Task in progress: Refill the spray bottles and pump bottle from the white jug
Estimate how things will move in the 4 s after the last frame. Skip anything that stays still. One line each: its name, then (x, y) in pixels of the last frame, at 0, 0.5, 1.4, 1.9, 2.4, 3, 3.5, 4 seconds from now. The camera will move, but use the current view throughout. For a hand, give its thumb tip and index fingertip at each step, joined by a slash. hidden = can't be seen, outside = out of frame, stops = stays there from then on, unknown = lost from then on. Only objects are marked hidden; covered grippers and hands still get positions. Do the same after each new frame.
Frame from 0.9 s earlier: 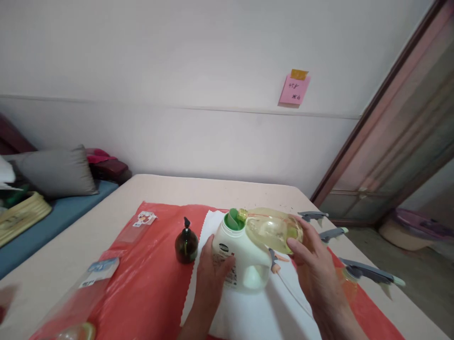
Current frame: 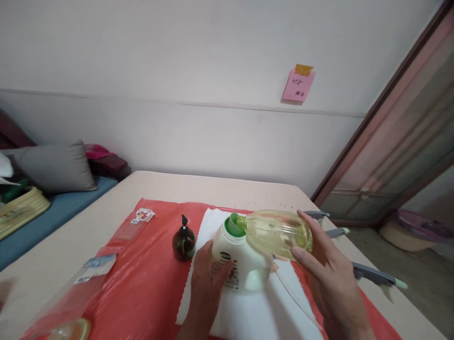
right hand: (291, 241)/(298, 213) (288, 235)/(296, 212) (286, 235)/(295, 214) (287, 236)/(295, 213) (285, 238)/(296, 212) (279, 240)/(294, 211) stops

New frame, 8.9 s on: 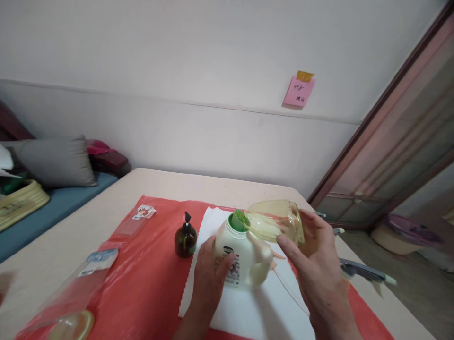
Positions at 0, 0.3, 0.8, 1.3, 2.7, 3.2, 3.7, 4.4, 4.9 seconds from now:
smooth yellow spray bottle: (274, 222) (274, 220) (271, 215) (260, 202) (290, 240) (242, 288) (245, 287) (260, 294) (259, 300)
grey spray head with orange trigger: (274, 263) (274, 263) (274, 263) (274, 263) (274, 263) (274, 263) (271, 253) (392, 255) (310, 281)
left hand: (229, 252)/(219, 237) (229, 252)/(220, 238) (229, 253)/(218, 238) (227, 253)/(215, 237) (225, 261)/(208, 238) unknown
right hand: (280, 231)/(300, 206) (280, 231)/(298, 207) (276, 227)/(291, 200) (263, 211)/(273, 185) (306, 249)/(311, 222) outside/(259, 269) (274, 264)/(270, 255) (372, 266)/(364, 265) (298, 308)/(284, 274)

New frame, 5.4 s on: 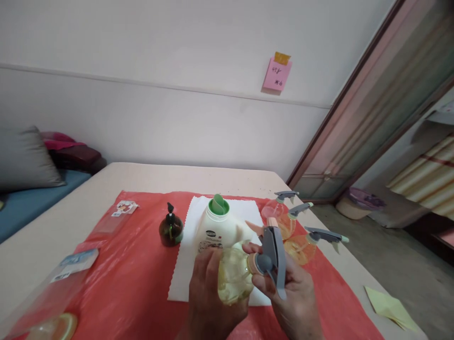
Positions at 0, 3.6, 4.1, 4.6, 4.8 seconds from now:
smooth yellow spray bottle: (236, 274) hidden hidden (170, 208) (170, 208)
grey spray head with orange trigger: (272, 256) hidden hidden (155, 200) (155, 200)
right hand: (251, 274)/(251, 251) (291, 227)/(288, 224) (292, 226)/(289, 224) (321, 232)/(320, 227) (351, 245)/(359, 242)

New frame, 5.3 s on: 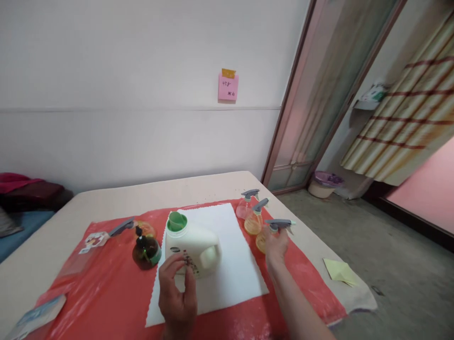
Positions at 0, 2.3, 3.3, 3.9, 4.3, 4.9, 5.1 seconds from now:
ribbed yellow spray bottle: (265, 241) (190, 268) (198, 224) (188, 223) stops
grey spray head with pale green nozzle: (280, 224) (207, 242) stops
left hand: (188, 269)/(183, 263) (214, 291)/(193, 248) (183, 256)/(167, 239) stops

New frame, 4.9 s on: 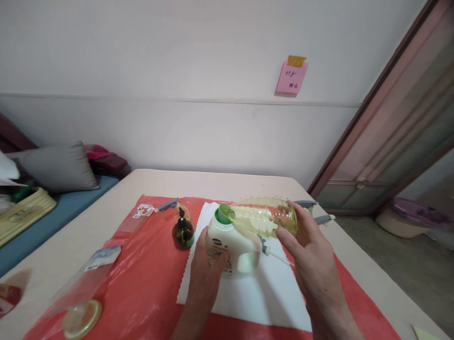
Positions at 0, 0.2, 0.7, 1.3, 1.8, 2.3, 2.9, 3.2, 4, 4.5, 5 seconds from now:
right hand: (277, 222)/(287, 201) (277, 222)/(287, 200) (270, 228)/(288, 200) (269, 228)/(290, 199) (267, 228)/(293, 200) (267, 228)/(291, 202) (267, 228)/(289, 198) (266, 232)/(291, 197) (267, 235)/(290, 198) (269, 236)/(290, 200) (269, 229)/(290, 200)

